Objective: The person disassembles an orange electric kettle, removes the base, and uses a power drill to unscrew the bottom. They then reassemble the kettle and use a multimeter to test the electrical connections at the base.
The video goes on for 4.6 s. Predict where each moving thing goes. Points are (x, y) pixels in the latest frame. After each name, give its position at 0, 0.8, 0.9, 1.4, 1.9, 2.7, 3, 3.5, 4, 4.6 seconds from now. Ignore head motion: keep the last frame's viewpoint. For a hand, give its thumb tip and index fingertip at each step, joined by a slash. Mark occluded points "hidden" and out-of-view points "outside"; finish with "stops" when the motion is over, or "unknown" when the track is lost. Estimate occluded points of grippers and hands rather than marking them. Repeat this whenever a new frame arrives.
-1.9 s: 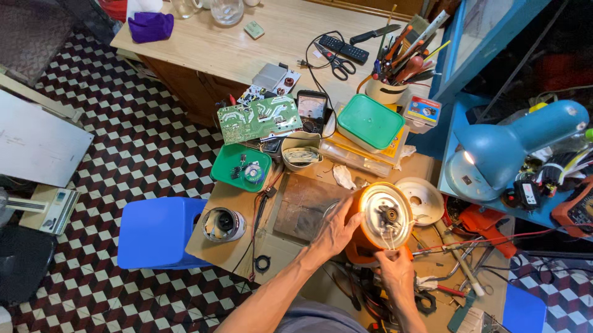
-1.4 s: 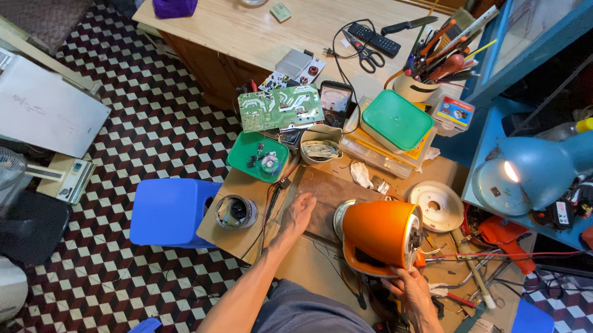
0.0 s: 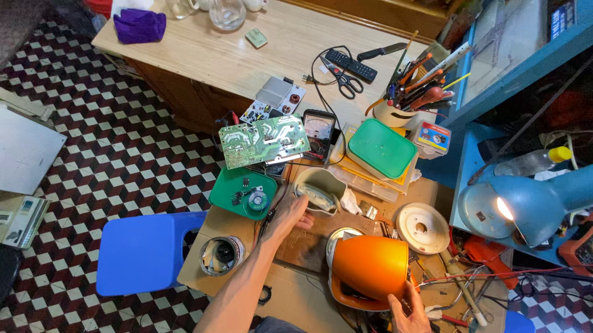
beige plastic container: (318, 191) (354, 85) (355, 89) (357, 97) stops
black analog multimeter: (317, 135) (317, 135) (317, 135) (317, 135) (317, 135) (317, 135) (317, 135) (315, 128) (306, 155) (308, 199)
left hand: (305, 196)/(310, 204) (343, 94)/(345, 103) (345, 95)/(347, 106) (276, 178)/(289, 191) (268, 230)/(258, 220) (270, 226)/(270, 225) (268, 231)/(261, 223) (272, 226)/(265, 230) (269, 229)/(263, 230) (276, 241)/(263, 225)
right hand: (390, 296)/(404, 280) (385, 301)/(406, 288) (384, 301)/(406, 289) (397, 291)/(414, 275) (359, 276)/(367, 255) (318, 236)/(317, 227) (310, 180)/(311, 177) (317, 148)/(310, 151) (310, 174)/(308, 173) (316, 227)/(325, 230)

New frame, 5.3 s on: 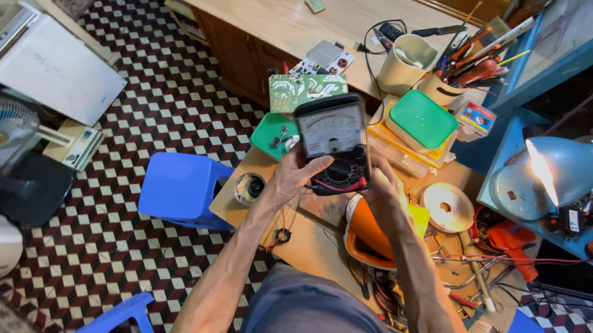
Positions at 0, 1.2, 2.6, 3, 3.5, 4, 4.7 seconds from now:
black analog multimeter: (334, 144) (440, 131) (185, 246) (211, 232) (261, 208) (351, 176) (442, 102)
black plastic ring: (283, 236) (283, 236) (296, 217) (293, 185) stops
red test probe: (272, 246) (206, 286) hidden hidden hidden hidden hidden
left hand: (328, 158)/(330, 141) (234, 208)/(231, 198) (169, 254)/(182, 247) (202, 230)/(215, 239) (252, 207)/(258, 211) (325, 170)/(334, 180) (335, 151)/(332, 135)
right hand: (367, 168)/(356, 157) (445, 151)/(439, 142) (284, 219)/(296, 207) (280, 190)/(292, 174) (297, 213)/(281, 214) (366, 190)/(360, 182) (450, 113)/(451, 108)

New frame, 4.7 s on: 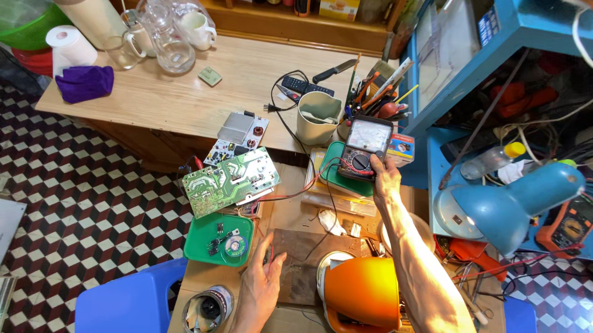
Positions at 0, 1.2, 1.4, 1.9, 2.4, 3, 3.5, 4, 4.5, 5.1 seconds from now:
orange electric kettle: (362, 293) (362, 293) (362, 293) (362, 293) (362, 293) (359, 292) (365, 293) (421, 325) (407, 319) (373, 280)
round metal lid: (333, 266) (333, 266) (333, 266) (333, 266) (333, 266) (333, 266) (333, 266) (342, 276) (326, 255) (294, 247)
red test probe: hidden hidden hidden outside outside outside outside outside outside (408, 331)
black test probe: hidden hidden hidden outside outside (410, 311) (408, 317) outside outside (412, 310)
left hand: (278, 258)/(269, 237) (269, 271)/(283, 265) (261, 312)/(280, 310) (210, 292)/(223, 292) (252, 285)/(260, 284) (327, 286)/(317, 276) (330, 274)/(325, 270) (326, 262)/(320, 253) (305, 250)/(301, 248) (279, 252)/(268, 240)
right hand: (376, 158)/(375, 152) (321, 282)/(305, 306) (300, 331)/outside outside outside (399, 319)/(395, 324) (402, 316)/(399, 322) outside outside (395, 313)/(384, 317)

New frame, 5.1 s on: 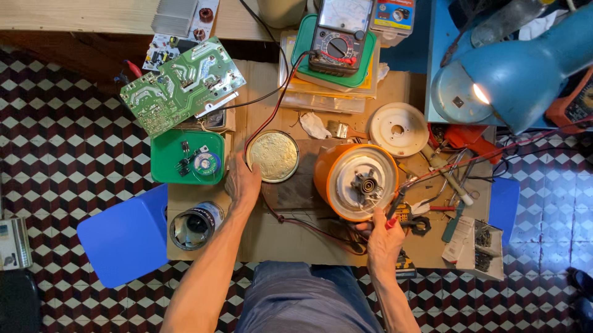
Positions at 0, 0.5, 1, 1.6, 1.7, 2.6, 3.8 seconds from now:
orange electric kettle: (357, 180) (370, 187) (376, 193) stops
round metal lid: (272, 156) (299, 178) stops
red test probe: (391, 223) (408, 227) (400, 256) (377, 243) (401, 248) (427, 219) (446, 208)
black test probe: (397, 203) (410, 208) (385, 223) (364, 210) (360, 203) (353, 196) (354, 190)
left hand: (256, 163)/(243, 153) (354, 193)/(360, 174) (359, 207)/(367, 201) (374, 213)/(364, 206) (369, 207)/(362, 199) (360, 200)/(358, 188) (358, 203)/(357, 195)
right hand: (379, 208)/(368, 213) (395, 211)/(383, 213) (385, 243)/(375, 238) (363, 236)/(354, 226) (387, 233)/(372, 223) (445, 212)/(443, 187) (428, 200)/(432, 193)

